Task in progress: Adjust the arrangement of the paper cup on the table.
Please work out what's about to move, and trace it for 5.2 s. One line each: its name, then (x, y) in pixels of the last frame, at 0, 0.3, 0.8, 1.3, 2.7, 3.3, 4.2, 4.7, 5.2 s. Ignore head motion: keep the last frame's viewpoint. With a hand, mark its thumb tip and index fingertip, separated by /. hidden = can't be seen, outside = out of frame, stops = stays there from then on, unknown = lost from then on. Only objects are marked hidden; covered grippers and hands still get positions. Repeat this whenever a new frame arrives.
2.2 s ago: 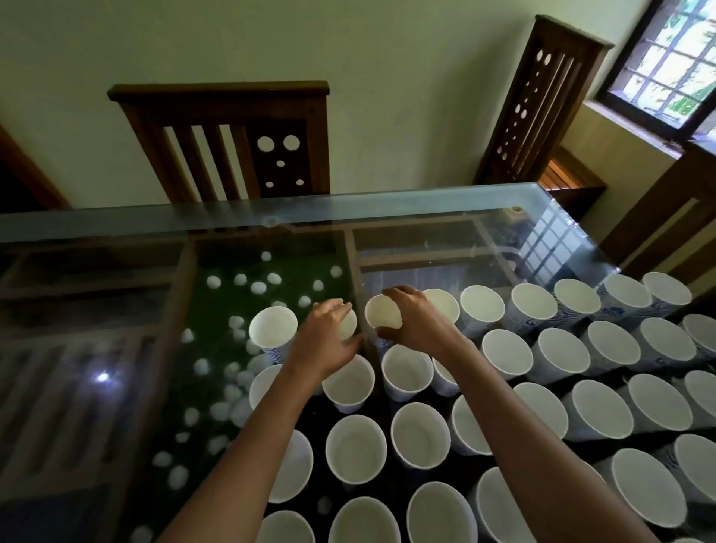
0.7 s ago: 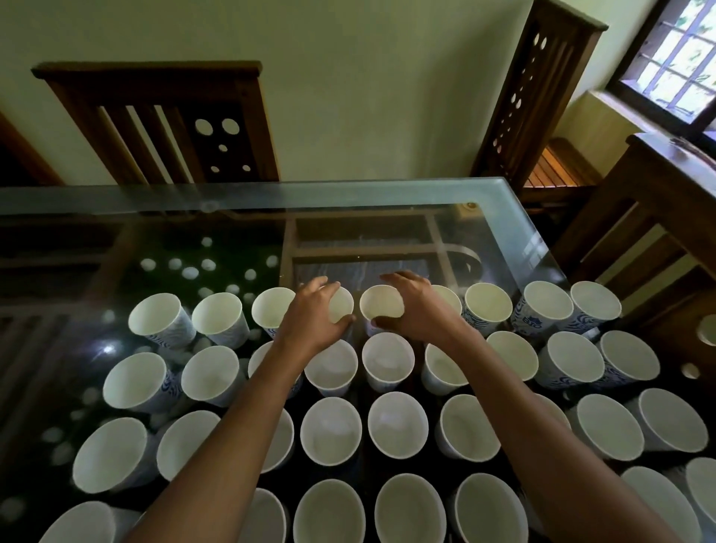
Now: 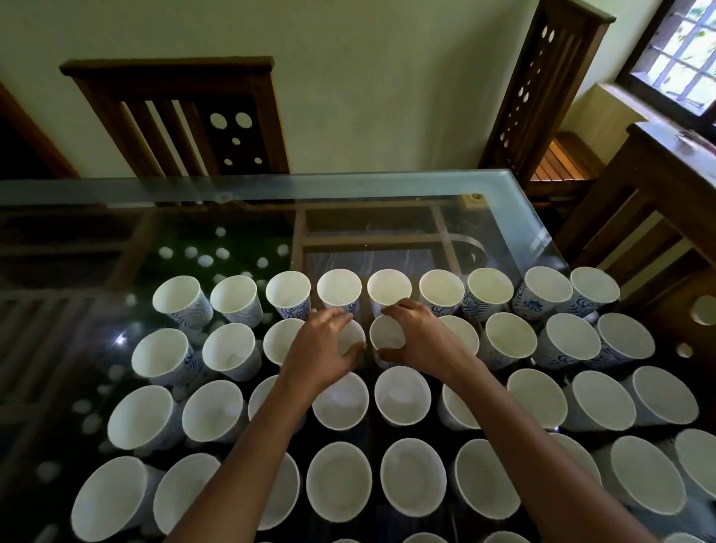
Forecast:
left hand: (362, 339)/(351, 305) (361, 341)/(351, 309) (323, 295)/(309, 264) (312, 290)/(295, 260) (197, 300)/(179, 266) (200, 307)/(185, 272) (180, 362)/(163, 333) (156, 385)/(144, 354) (156, 438)/(144, 397)
right hand: (377, 356)/(381, 309) (381, 357)/(384, 308) (340, 302)/(343, 265) (321, 299)/(323, 267) (210, 310)/(219, 271) (209, 311)/(219, 269) (204, 363)/(217, 321) (194, 387)/(211, 339) (177, 435)/(194, 378)

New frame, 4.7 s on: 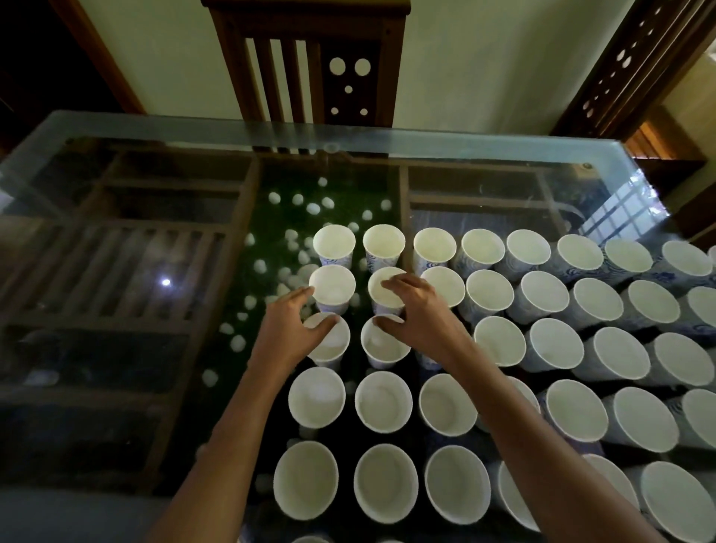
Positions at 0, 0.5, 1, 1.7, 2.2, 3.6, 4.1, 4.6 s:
left hand: (338, 314)/(318, 287) (346, 358)/(326, 324) (350, 333)/(326, 313) (353, 298)/(324, 272) (359, 362)/(330, 327) (335, 511)/(297, 441) (330, 531)/(300, 459) outside
right hand: (377, 319)/(384, 279) (365, 358)/(371, 312) (377, 346)/(380, 306) (374, 310)/(387, 274) (373, 366)/(382, 326) (374, 529)/(385, 469) (370, 541)/(382, 481) outside

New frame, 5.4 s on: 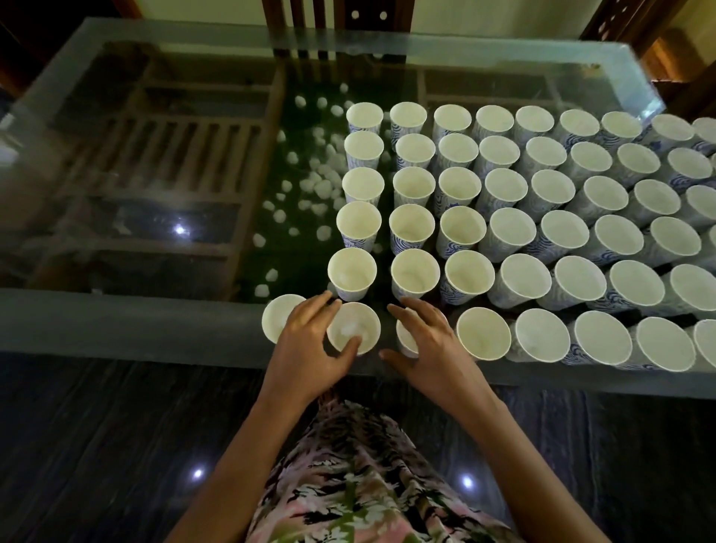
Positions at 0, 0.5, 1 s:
left hand: (360, 340)/(339, 304) (316, 339)/(305, 289) (304, 335)/(300, 291)
right hand: (382, 355)/(389, 304) (339, 357)/(350, 304) (333, 352)/(344, 304)

